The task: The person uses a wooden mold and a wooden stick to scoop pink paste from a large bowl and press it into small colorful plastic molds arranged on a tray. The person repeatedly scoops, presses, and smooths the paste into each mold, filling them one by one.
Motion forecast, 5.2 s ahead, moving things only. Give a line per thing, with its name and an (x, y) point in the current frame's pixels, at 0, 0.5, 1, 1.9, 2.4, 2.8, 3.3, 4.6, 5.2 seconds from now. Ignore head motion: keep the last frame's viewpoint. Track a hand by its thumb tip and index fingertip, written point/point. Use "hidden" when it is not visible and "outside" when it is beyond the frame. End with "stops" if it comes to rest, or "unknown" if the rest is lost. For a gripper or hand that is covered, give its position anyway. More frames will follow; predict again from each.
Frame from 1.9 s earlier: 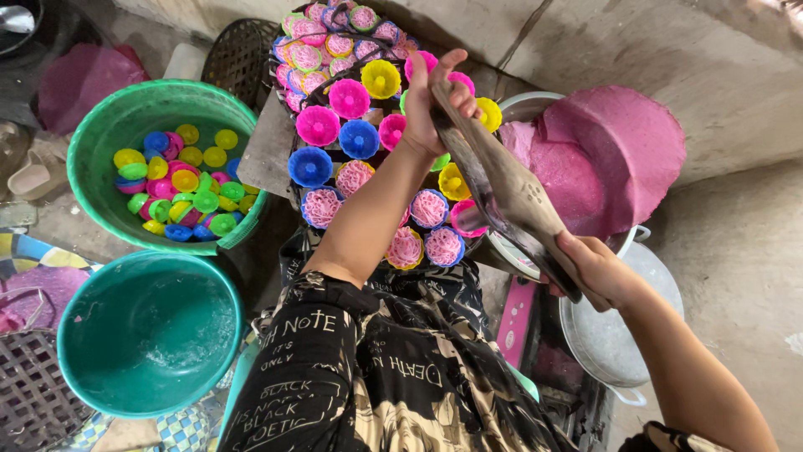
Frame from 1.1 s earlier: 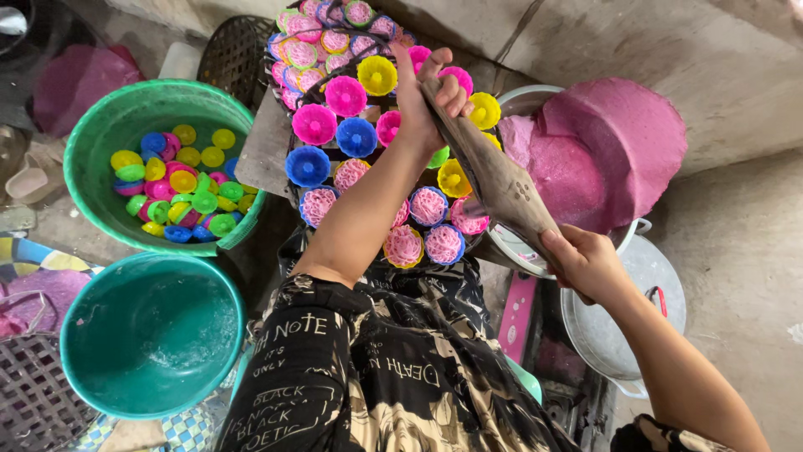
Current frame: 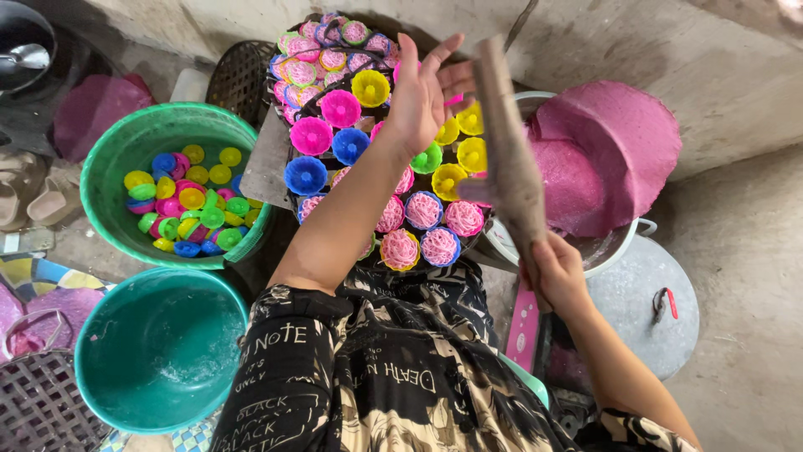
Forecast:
wooden press handle with metal cylinder: (497, 188) (566, 182) (526, 232) (333, 152) (195, 207) (183, 218) (200, 209) (230, 214) (229, 232)
wooden press handle with white plunger: (516, 176) (602, 144) (638, 205) (513, 168) (362, 185) (357, 206) (368, 204) (375, 243) (370, 253)
small pink plastic mold: (459, 95) (459, 95) (459, 95) (459, 95) (459, 95) (485, 188) (512, 267) hidden (554, 298)
left hand: (405, 38)/(465, 40) (548, 162)/(546, 153) (485, 228)/(488, 219) (386, 174)/(363, 113) (249, 215)/(220, 187) (237, 236)/(216, 204) (247, 225)/(235, 196) (263, 247)/(265, 212) (252, 251)/(265, 222)
right hand: (540, 239)/(525, 245) (639, 126)/(612, 136) (574, 201)/(650, 136) (600, 209)/(613, 209) (491, 218)/(507, 171) (493, 212)/(491, 196) (499, 297)/(512, 269) (478, 326)/(486, 316) (558, 284)/(533, 285)

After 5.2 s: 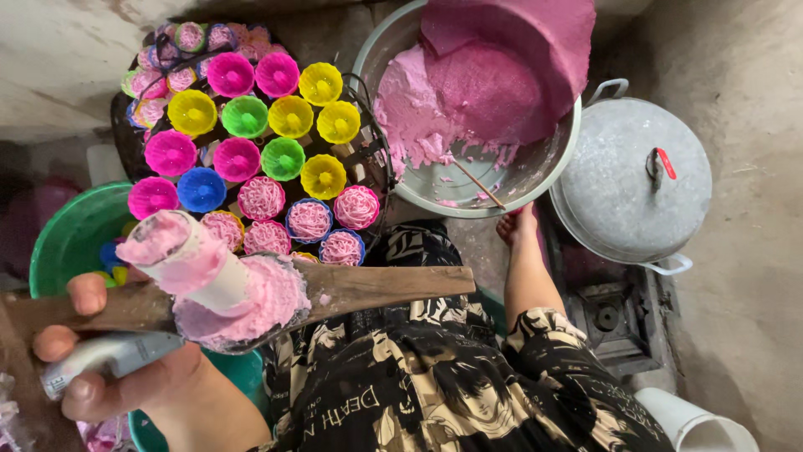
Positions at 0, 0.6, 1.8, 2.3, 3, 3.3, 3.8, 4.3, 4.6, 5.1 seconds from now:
wooden press handle with metal cylinder: (19, 383) (10, 390) outside outside outside outside outside outside outside (414, 201)
wooden press handle with white plunger: (241, 299) (244, 297) (151, 283) (124, 281) (182, 217) (178, 214) (183, 206) (182, 213) (220, 214) (397, 171)
small pink plastic mold: (527, 211) (526, 214) (410, 139) (339, 158) stops
flat wooden stick: (477, 182) (477, 182) (477, 182) (477, 182) (480, 153) (467, 166) (451, 161) (460, 173) (515, 153) (567, 161)
left hand: (77, 378)/(63, 348) (78, 384)/(66, 351) outside outside (17, 303)/outside (22, 299)/outside (31, 280)/(12, 261) (30, 289)/(6, 267) (86, 277)/(62, 244) (399, 150)/(418, 145)
right hand: (532, 192)/(507, 203) (528, 192)/(533, 187) (439, 157)/(441, 142) (448, 140)/(447, 125) (483, 140)/(496, 155) (489, 178)/(468, 169) (463, 166)/(450, 155) (474, 185)/(465, 179) (533, 165)/(524, 154) (602, 177)/(574, 141)

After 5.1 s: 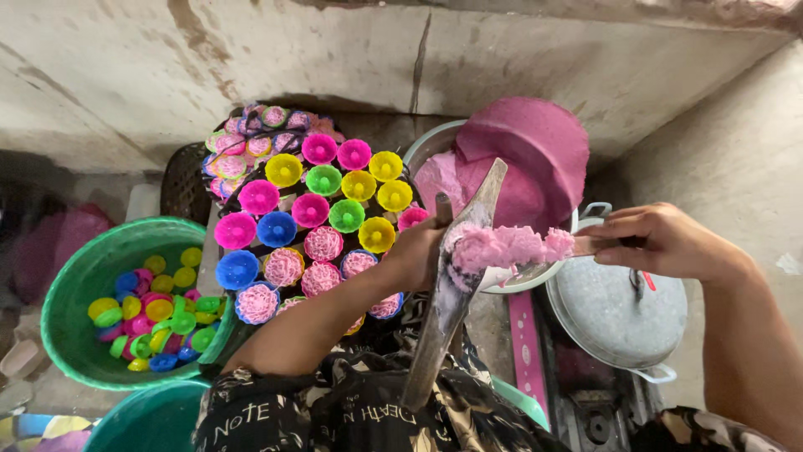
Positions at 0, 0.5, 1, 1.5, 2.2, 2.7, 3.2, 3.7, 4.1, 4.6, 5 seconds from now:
wooden press handle with metal cylinder: (457, 264) (470, 239) (481, 238) (470, 232) (452, 211) (435, 204) (427, 212) (376, 211) (320, 192) (340, 175) (358, 182)
wooden press handle with white plunger: (447, 239) (448, 226) (454, 224) (449, 226) (470, 240) (458, 242) (452, 252) (425, 256) (431, 260) (444, 166) (385, 163)
flat wooden stick: (580, 245) (586, 254) (615, 234) (589, 248) (545, 257) (516, 271) (519, 239) (544, 207) (514, 233) (470, 271) (470, 271)
left hand: (454, 223)/(463, 223) (461, 235)/(463, 222) (478, 242)/(478, 218) (461, 232)/(464, 217) (454, 213)/(450, 196) (440, 212)/(440, 193) (424, 214)/(423, 198) (412, 219)/(414, 194) (372, 234)/(372, 198) (363, 201)/(357, 166) (375, 205)/(364, 179)
right hand: (604, 260)/(584, 233) (546, 252)/(525, 230) (620, 248)/(626, 226) (549, 245)/(529, 230) (556, 271)/(559, 255) (521, 278)/(529, 264) (528, 247)/(535, 239) (558, 222)/(563, 213) (482, 258)/(431, 290) (421, 217)/(447, 95) (386, 251)/(387, 156)

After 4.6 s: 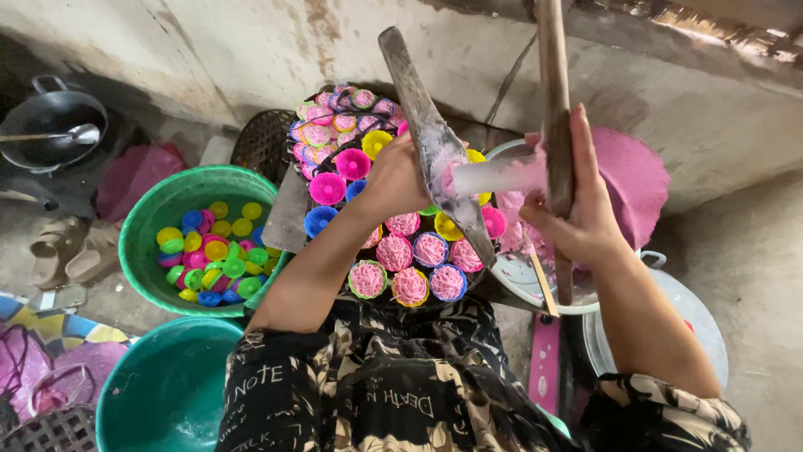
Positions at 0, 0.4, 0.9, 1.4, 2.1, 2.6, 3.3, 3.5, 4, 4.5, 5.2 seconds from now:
wooden press handle with metal cylinder: (439, 161) (453, 171) (265, 241) (279, 270) (291, 267) (297, 256) (581, 231) (603, 244) (569, 255) (483, 253) (494, 228)
wooden press handle with white plunger: (557, 169) (505, 154) (261, 284) (243, 310) (250, 311) (268, 298) (679, 225) (697, 251) (648, 256) (565, 236) (533, 205)
small pink plastic mold: (492, 222) (493, 224) (495, 227) (529, 310) (506, 232) (478, 227) stops
left hand: (454, 190)/(458, 156) (462, 196)/(460, 170) (339, 259)/(324, 232) (343, 274)/(329, 249) (349, 279)/(336, 258) (353, 272)/(340, 253) (447, 233)/(464, 215) (431, 246)/(452, 231) (429, 265)/(449, 237) (404, 96)/(517, 50) (400, 106)/(440, 107)
right hand: (519, 213)/(580, 103) (474, 238)/(518, 146) (500, 252)/(501, 237) (534, 323)/(529, 322) (512, 257)/(516, 255) (506, 249)/(508, 236) (650, 340)/(580, 264) (659, 354)/(599, 277) (633, 363)/(574, 285) (610, 322)/(507, 292) (583, 236)/(541, 255)

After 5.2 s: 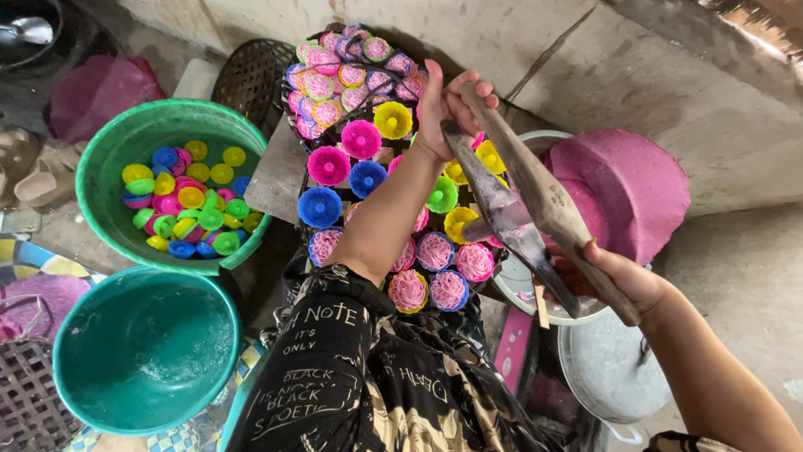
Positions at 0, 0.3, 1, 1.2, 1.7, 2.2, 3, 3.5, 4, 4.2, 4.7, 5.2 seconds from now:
wooden press handle with metal cylinder: (504, 220) (491, 217) (479, 205) (492, 205) (487, 200) (480, 177) (479, 186) (480, 187) (473, 179) (455, 172) (451, 160) (486, 175)
wooden press handle with white plunger: (550, 203) (528, 207) (514, 206) (525, 208) (521, 195) (509, 167) (500, 180) (500, 181) (493, 177) (476, 171) (473, 160) (508, 176)
left hand: (425, 66)/(472, 76) (410, 64)/(449, 78) (404, 57)/(439, 82) (419, 63)/(452, 90) (396, 41)/(467, 24) (393, 24)/(462, 11) (390, 47)/(440, 52) (392, 37)/(440, 54) (437, 165)/(445, 119) (419, 156)/(432, 116) (400, 153)/(410, 136) (409, 213)/(408, 183)
right hand: (594, 245)/(543, 252) (570, 250)/(533, 258) (541, 257)/(527, 246) (550, 260)/(540, 241) (560, 253)/(527, 241) (547, 205)/(518, 234) (534, 216)/(525, 235) (530, 221)/(523, 229) (519, 216)/(504, 231) (499, 212)/(487, 231) (487, 209)/(471, 219) (518, 229)/(499, 238)

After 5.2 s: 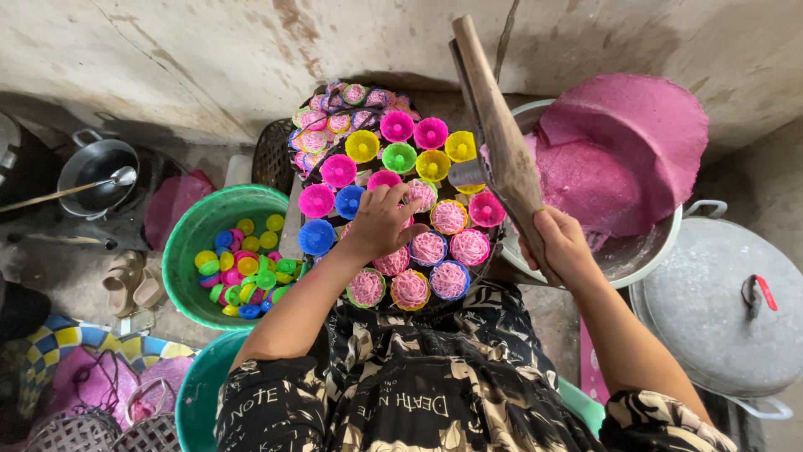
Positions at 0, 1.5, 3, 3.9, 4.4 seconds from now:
wooden press handle with metal cylinder: (489, 169) (519, 233) (357, 166) (452, 200) (542, 204)
wooden press handle with white plunger: (512, 163) (622, 228) (498, 183) (489, 259) (514, 240)
flat wooden stick: (535, 266) (535, 266) (562, 210) (667, 205) (727, 159)
left hand: (426, 228)/(418, 201) (473, 256)/(489, 247) (414, 187)/(403, 157) (470, 217)/(471, 189) (532, 201)/(535, 190)
right hand: (539, 212)/(525, 226) (600, 229)/(623, 192) (541, 208)/(541, 208) (680, 223)/(669, 203) (725, 171)/(722, 136)

